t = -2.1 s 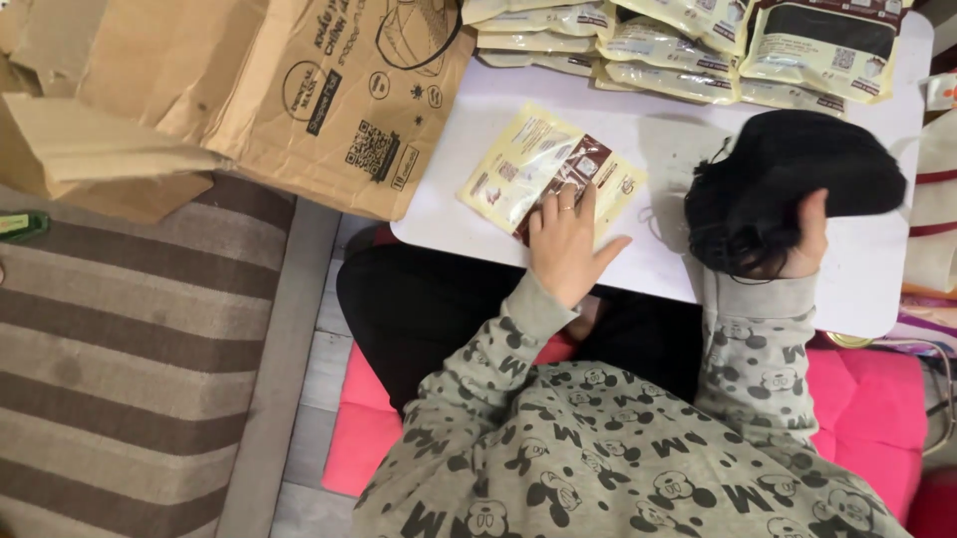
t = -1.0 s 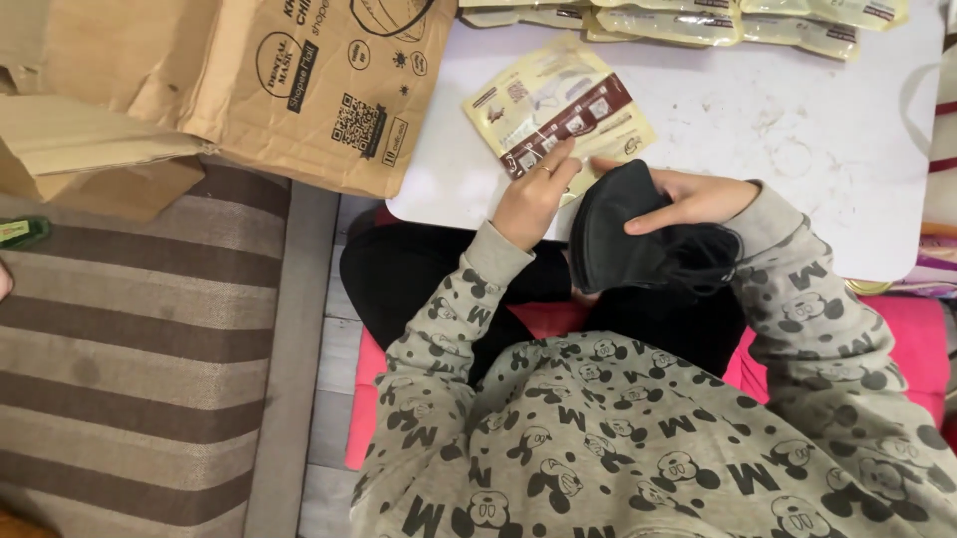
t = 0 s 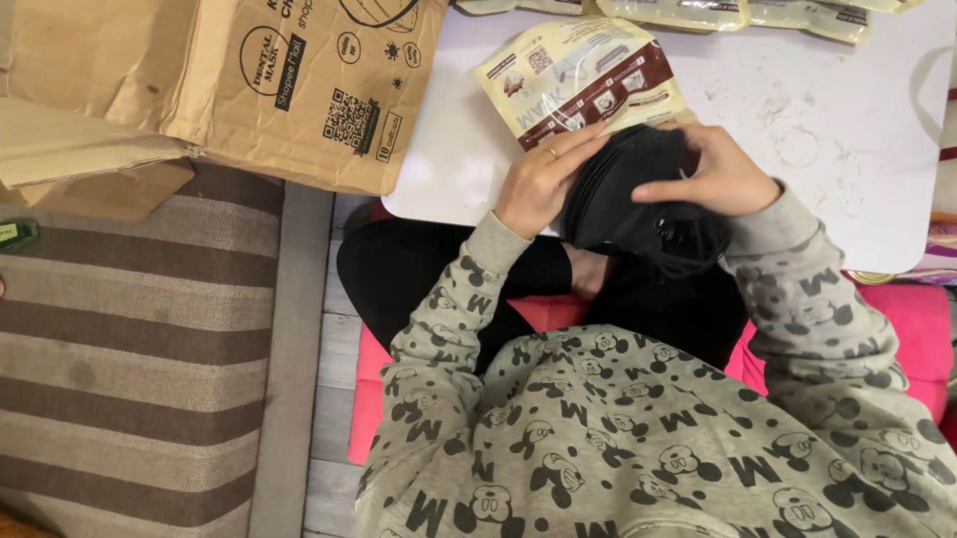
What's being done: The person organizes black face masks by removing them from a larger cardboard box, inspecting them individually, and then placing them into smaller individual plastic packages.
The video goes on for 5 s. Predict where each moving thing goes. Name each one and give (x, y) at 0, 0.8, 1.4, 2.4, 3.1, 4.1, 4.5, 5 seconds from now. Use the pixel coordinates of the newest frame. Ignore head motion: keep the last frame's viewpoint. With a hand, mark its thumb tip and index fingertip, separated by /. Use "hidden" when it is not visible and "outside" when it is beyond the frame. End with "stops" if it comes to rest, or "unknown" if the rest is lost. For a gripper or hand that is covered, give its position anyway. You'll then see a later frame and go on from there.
stack of black face masks: (636, 194) (640, 198) (648, 230) (658, 232) (648, 218) (704, 154) (734, 151) (726, 153)
cream and brown plastic mask pouch: (583, 90) (593, 81) (593, 94) (634, 110) (620, 108) (594, 97) (624, 100) (642, 88)
left hand: (580, 156)/(606, 136) (594, 157)/(619, 133) (618, 187)/(629, 170) (635, 183)/(629, 128) (639, 184)/(630, 126) (639, 143)/(611, 102) (670, 163)/(645, 119) (642, 140)/(633, 114)
right hand: (625, 199)/(625, 154) (626, 199)/(627, 170) (630, 224)/(622, 181) (655, 212)/(655, 171) (663, 204)/(753, 148) (663, 180)/(683, 181) (672, 169)/(700, 154) (672, 160)/(684, 155)

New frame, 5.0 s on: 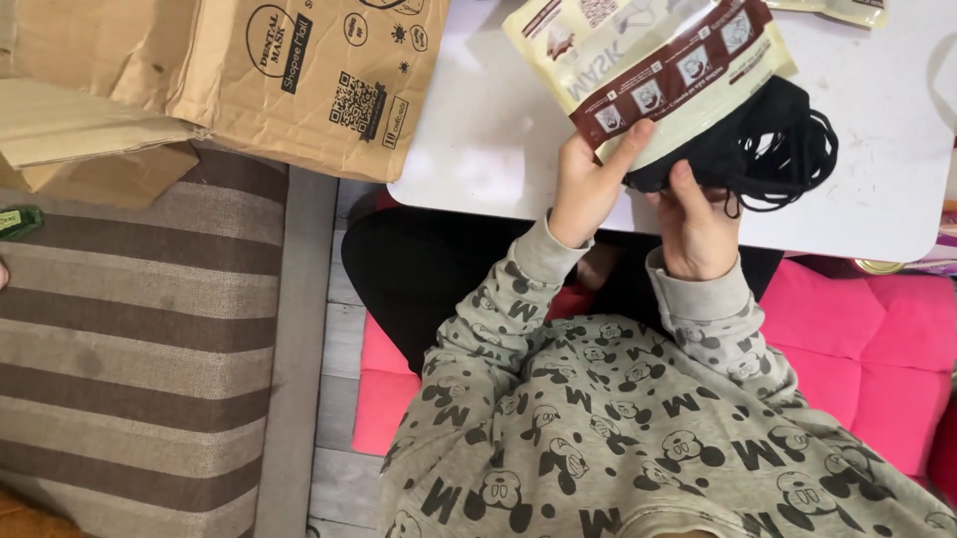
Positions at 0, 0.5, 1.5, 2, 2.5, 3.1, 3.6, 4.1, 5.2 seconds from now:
stack of black face masks: (736, 134) (749, 131) (767, 124) (740, 129) (784, 128) (770, 127) (769, 139) (772, 116) (772, 114)
cream and brown plastic mask pouch: (650, 67) (657, 73) (673, 68) (636, 74) (651, 76) (636, 130) (636, 151) (652, 175) (643, 158)
left hand: (650, 121)/(641, 95) (665, 133)/(650, 115) (632, 156)/(655, 184) (661, 123)/(635, 85) (522, 133)/(492, 114) (697, 102)/(713, 66) (700, 123)/(710, 112) (694, 111)/(699, 109) (706, 95)/(718, 83)
right hand: (681, 142)/(693, 137) (689, 146)/(694, 160) (696, 127)/(694, 129) (666, 148)/(682, 137) (725, 137)/(740, 123) (744, 127)/(764, 111) (741, 130)/(764, 112) (736, 99)/(768, 75) (714, 160)/(797, 56)

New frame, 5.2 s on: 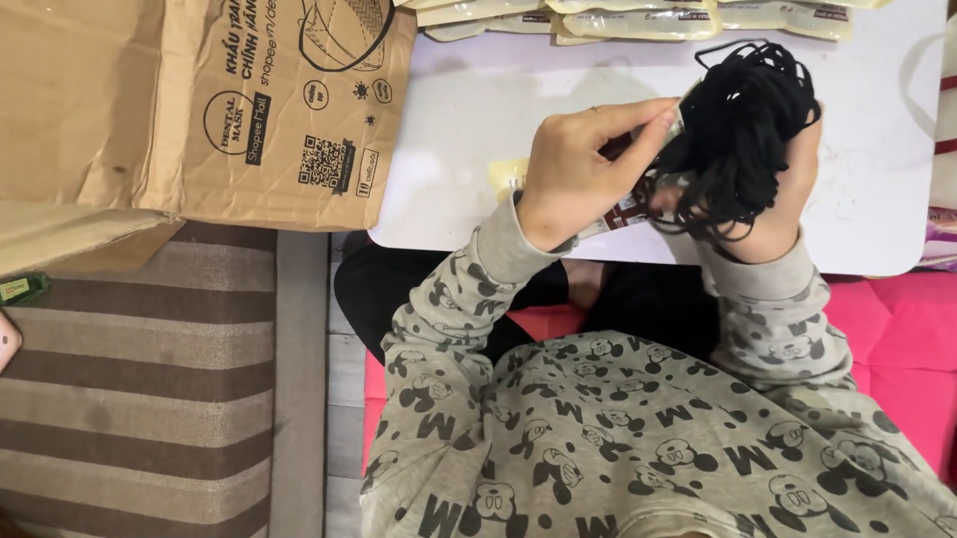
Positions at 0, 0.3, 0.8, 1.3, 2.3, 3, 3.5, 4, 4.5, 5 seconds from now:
stack of black face masks: (740, 134) (756, 142) (759, 147) (756, 164) (734, 125) (734, 143) (750, 147) (733, 162) (740, 173) (716, 188)
cream and brown plastic mask pouch: (613, 187) (625, 191) (620, 187) (617, 193) (635, 74) (627, 73) (624, 81) (583, 106) (589, 126) (600, 132)
left hand: (666, 124)/(678, 111) (671, 131)/(686, 117) (674, 136)/(692, 124) (681, 149)/(698, 137) (650, 125)/(639, 105) (650, 123)/(614, 73) (616, 123)/(518, 70) (685, 110)/(693, 111) (702, 132)/(706, 126) (712, 150)/(723, 144)
right hand: (687, 183)/(759, 76) (729, 121)/(749, 103) (722, 137)/(744, 120) (722, 150)/(721, 153) (690, 146)/(746, 97) (680, 152)/(734, 108) (692, 150)/(747, 116) (714, 160)/(734, 133) (707, 165)/(707, 181) (688, 167)/(694, 192)

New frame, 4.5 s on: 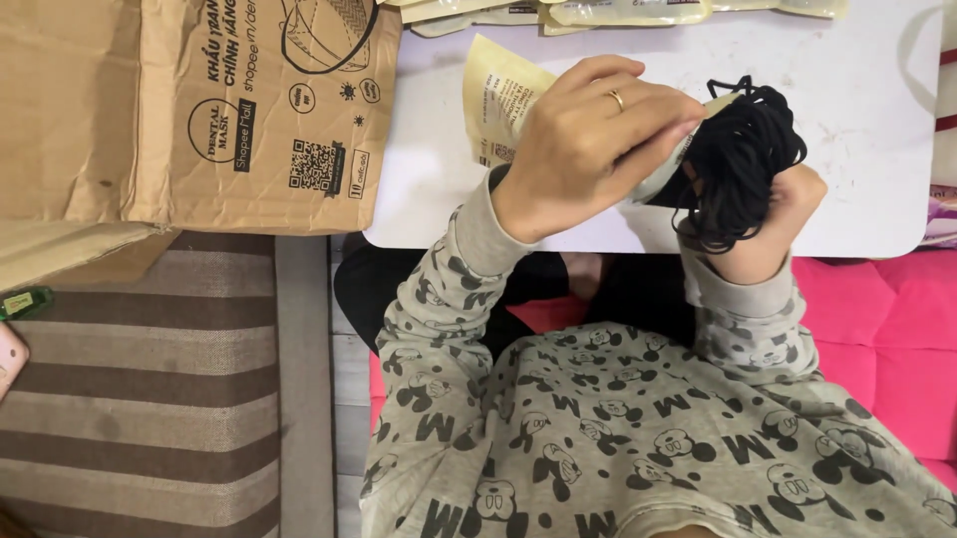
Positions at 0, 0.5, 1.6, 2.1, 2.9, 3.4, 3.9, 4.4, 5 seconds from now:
stack of black face masks: (733, 161) (709, 178) (697, 161) (638, 105) (667, 87) (672, 121) (660, 162) (656, 167) (665, 160)
cream and brown plastic mask pouch: (576, 120) (588, 125) (620, 142) (653, 87) (674, 72) (673, 98) (669, 127) (664, 132) (674, 120)
left hand: (689, 122)/(694, 116) (701, 140)/(713, 133) (702, 115)/(714, 106) (575, 22)/(574, 8) (639, 120)/(603, 71) (681, 111)/(686, 73) (685, 80)/(667, 98) (678, 88)/(656, 100) (671, 80)/(652, 84)
right hand: (698, 155)/(699, 172) (680, 157)/(686, 183) (690, 144)/(683, 170) (782, 62)/outside (680, 88)/(693, 45) (663, 126)/(678, 90) (710, 71)/(698, 97) (695, 76)/(696, 118) (715, 61)/(733, 119)

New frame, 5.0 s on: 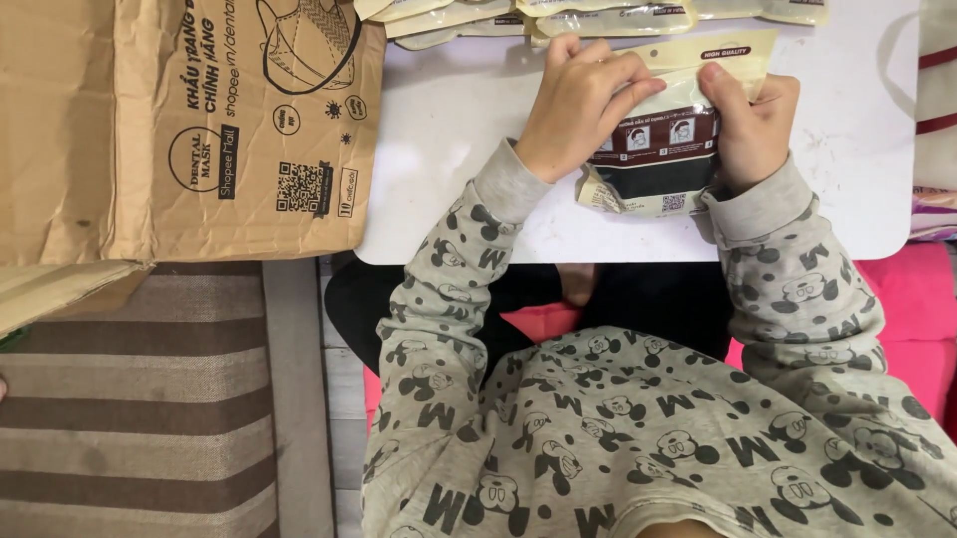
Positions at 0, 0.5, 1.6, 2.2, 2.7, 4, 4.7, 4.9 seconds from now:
stack of black face masks: (658, 167) (652, 164) (645, 174) (638, 176) (642, 172) (828, 9) hidden hidden
cream and brown plastic mask pouch: (665, 127) (662, 130) (650, 144) (643, 147) (646, 145) (817, 20) hidden hidden
left hand: (663, 89)/(643, 92) (661, 80)/(617, 82) (646, 101)/(630, 88) (643, 103)/(630, 112) (620, 88)/(597, 110) (644, 14)/(682, 33) (642, 39)/(670, 51) (630, 52)/(657, 51)
right hand: (704, 68)/(723, 125) (705, 66)/(706, 94) (660, 93)/(670, 65) (665, 92)/(675, 101) (688, 79)/(681, 73) outside unknown

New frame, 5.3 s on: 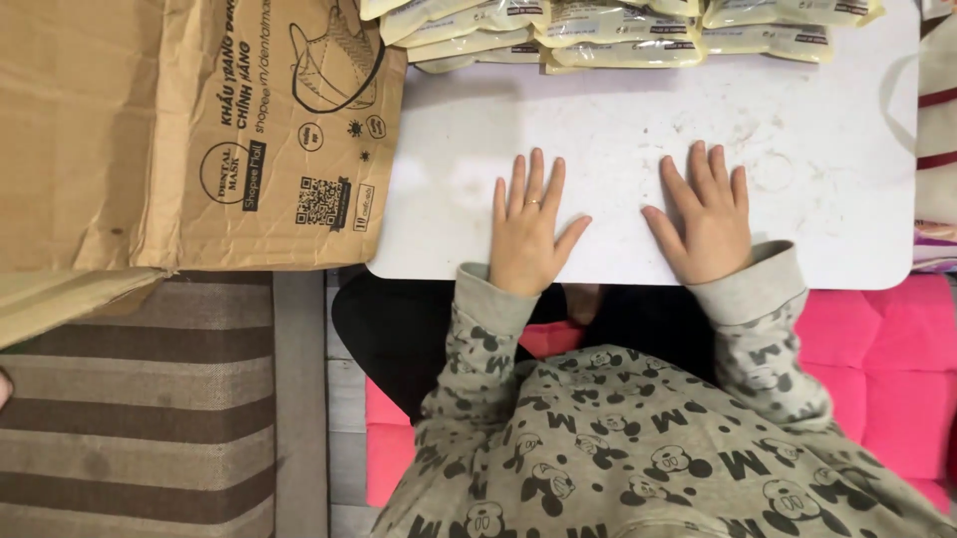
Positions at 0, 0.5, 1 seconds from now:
left hand: (589, 218)/(560, 160) (558, 208)/(555, 176) (563, 213)/(565, 189)
right hand: (646, 211)/(665, 159) (745, 189)/(738, 171) (739, 198)/(726, 187)

